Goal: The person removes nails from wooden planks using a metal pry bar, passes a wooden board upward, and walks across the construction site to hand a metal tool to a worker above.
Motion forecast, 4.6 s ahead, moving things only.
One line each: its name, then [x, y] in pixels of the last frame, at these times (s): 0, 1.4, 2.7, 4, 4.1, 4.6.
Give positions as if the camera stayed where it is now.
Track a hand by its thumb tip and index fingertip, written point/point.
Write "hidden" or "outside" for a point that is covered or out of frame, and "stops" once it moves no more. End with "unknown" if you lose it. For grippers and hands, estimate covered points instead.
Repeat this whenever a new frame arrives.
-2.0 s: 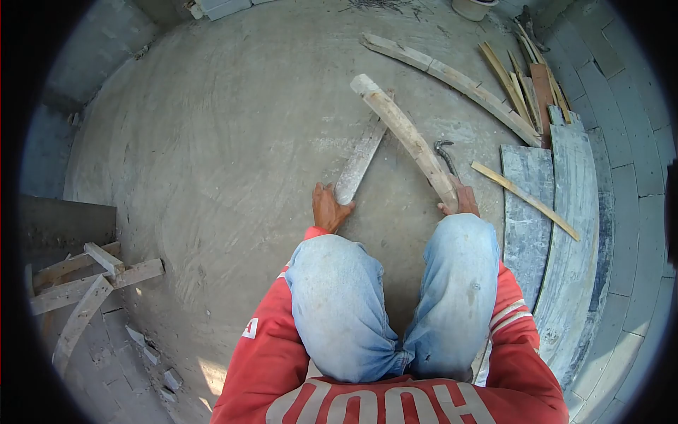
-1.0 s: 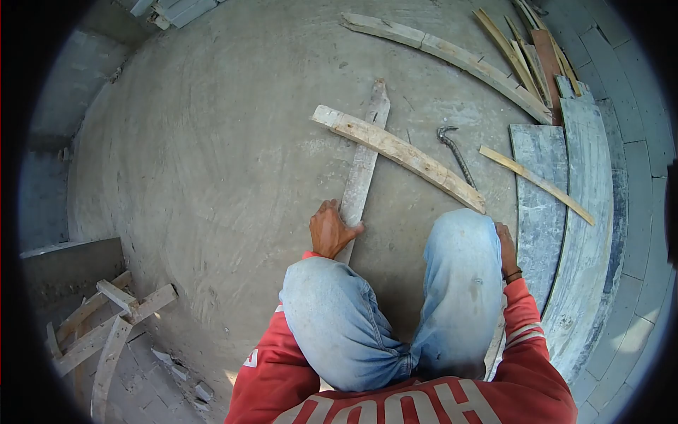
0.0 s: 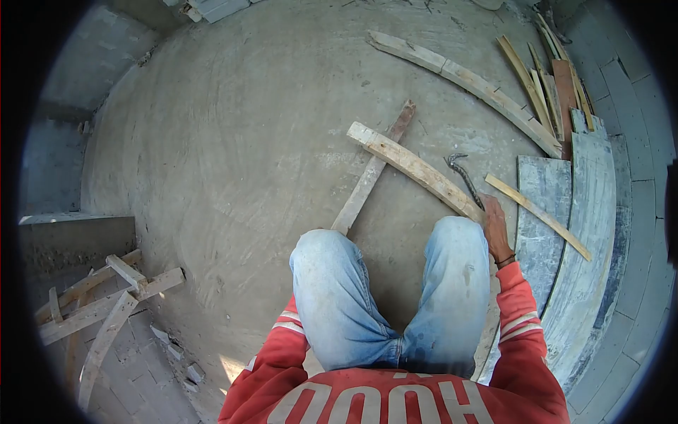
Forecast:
long grey cement-stained plank: [355, 204] [358, 230] [367, 236] [367, 239] stops
short tan plank with white end: [420, 172] [474, 240] stops
hooked rebar pry bar: [477, 197] [486, 214] [521, 211] [520, 193] [520, 222] [509, 244]
left hand: [329, 240]/[318, 227] [348, 247]/[338, 233] [359, 259]/[347, 242] [369, 256]/[349, 240] [371, 257]/[352, 242] [366, 256]/[343, 250]
right hand: [472, 216]/[481, 193] [497, 233]/[502, 235] [526, 216]/[530, 206] [529, 199]/[531, 190] [524, 227]/[528, 220] [526, 257]/[528, 251]

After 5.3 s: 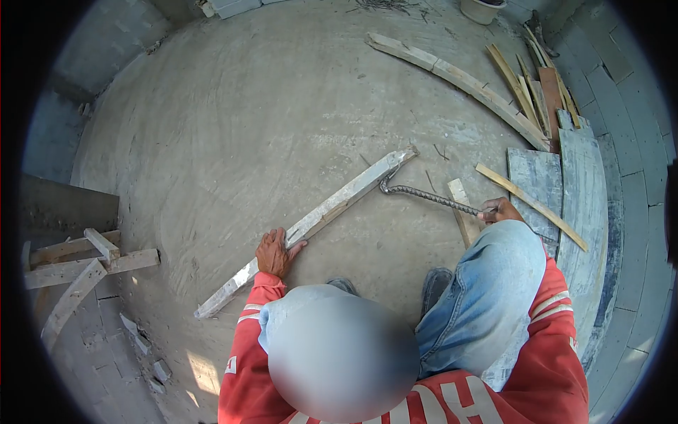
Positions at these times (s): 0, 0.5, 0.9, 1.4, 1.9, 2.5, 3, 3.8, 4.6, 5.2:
long grey cement-stained plank: [307, 226] [315, 225] [309, 221] [307, 222] [304, 242] [303, 220] [330, 206] [350, 200] stops
short tan plank with white end: [467, 220] [467, 220] [467, 220] [467, 220] [467, 220] [467, 220] [458, 216] [467, 184] stops
hooked rebar pry bar: [466, 209] [488, 209] [478, 177] [488, 196] [467, 206] [484, 199] [484, 199] [486, 206] [527, 172] [461, 195]
left hand: [304, 241]/[283, 233] [300, 238]/[279, 231] [294, 227]/[276, 229] [297, 230]/[277, 229] [298, 253]/[285, 238] [319, 226]/[303, 202] [328, 225]/[310, 203] [350, 215]/[333, 194] [339, 219]/[327, 198] [339, 219]/[328, 194]
right hand: [481, 213]/[483, 212] [497, 217]/[506, 209] [495, 181]/[509, 171] [492, 201]/[515, 199] [475, 244]/[488, 239] [478, 246]/[489, 239] [462, 249]/[474, 236] [497, 219]/[491, 224] [520, 186]/[532, 170] [459, 224]/[468, 217]

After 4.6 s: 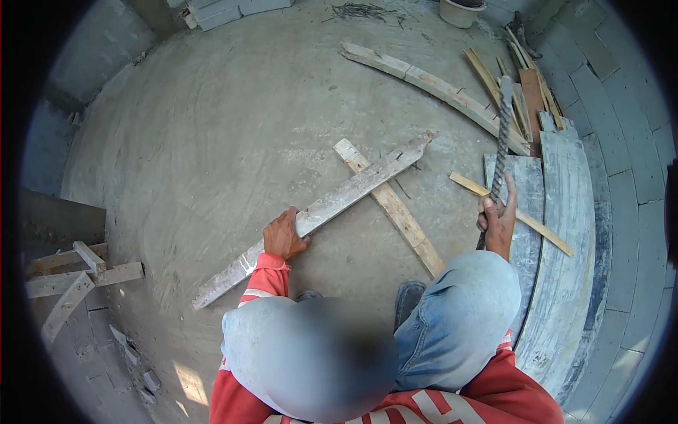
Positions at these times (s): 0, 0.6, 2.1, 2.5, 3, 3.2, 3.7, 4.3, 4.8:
long grey cement-stained plank: [320, 214] [302, 213] [304, 213] [306, 214] [306, 218] [296, 235] [291, 250] [311, 227] [319, 236]
hooked rebar pry bar: [498, 180] [431, 205] [501, 149] [515, 140] [521, 149] [445, 195] [461, 193] [474, 166] [467, 194]
right hand: [489, 196]/[504, 178] [431, 236]/[441, 228] [488, 226]/[498, 205] [498, 218]/[507, 198] [503, 231]/[514, 210] [471, 229]/[473, 208] [482, 226]/[483, 207] [488, 228]/[493, 204] [468, 234]/[476, 220]

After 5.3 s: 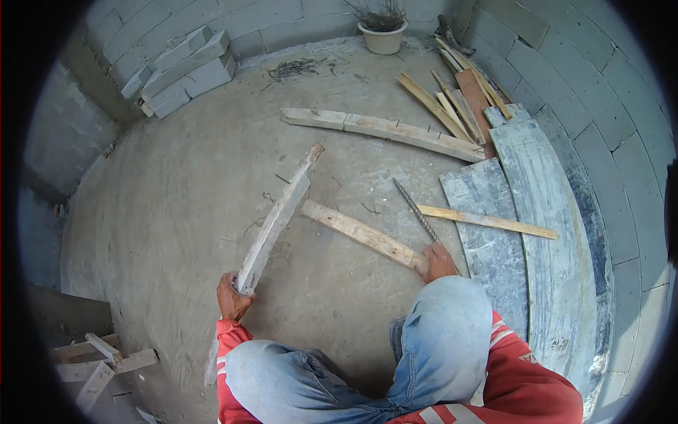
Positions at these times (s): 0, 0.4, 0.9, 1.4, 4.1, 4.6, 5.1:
long grey cement-stained plank: [260, 250] [261, 237] [233, 316] stops
left hand: [253, 291]/[240, 276] [263, 276]/[241, 265] [278, 193]/[267, 192] unknown
right hand: [417, 262]/[423, 245] [413, 263]/[416, 249] [516, 262]/[535, 198] unknown

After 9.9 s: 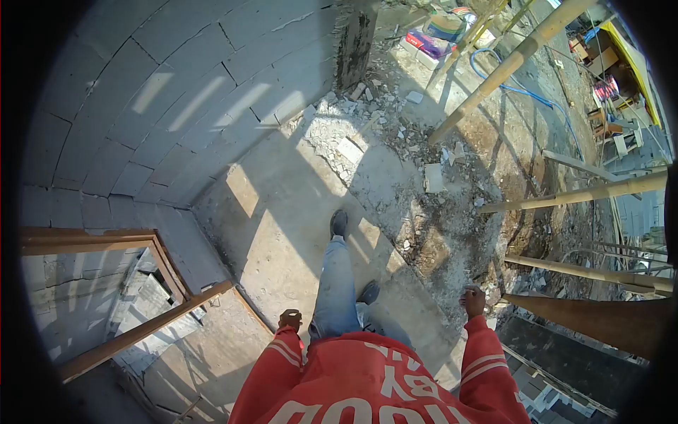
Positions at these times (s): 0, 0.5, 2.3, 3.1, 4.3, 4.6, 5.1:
long metal hand tool: hidden [395, 13] hidden [423, 48] [419, 189] [427, 214] [355, 298]
left hand: [300, 310]/[299, 309] [300, 196]/[298, 195] unknown
right hand: [467, 287]/[464, 285] [412, 211]/[410, 213] unknown

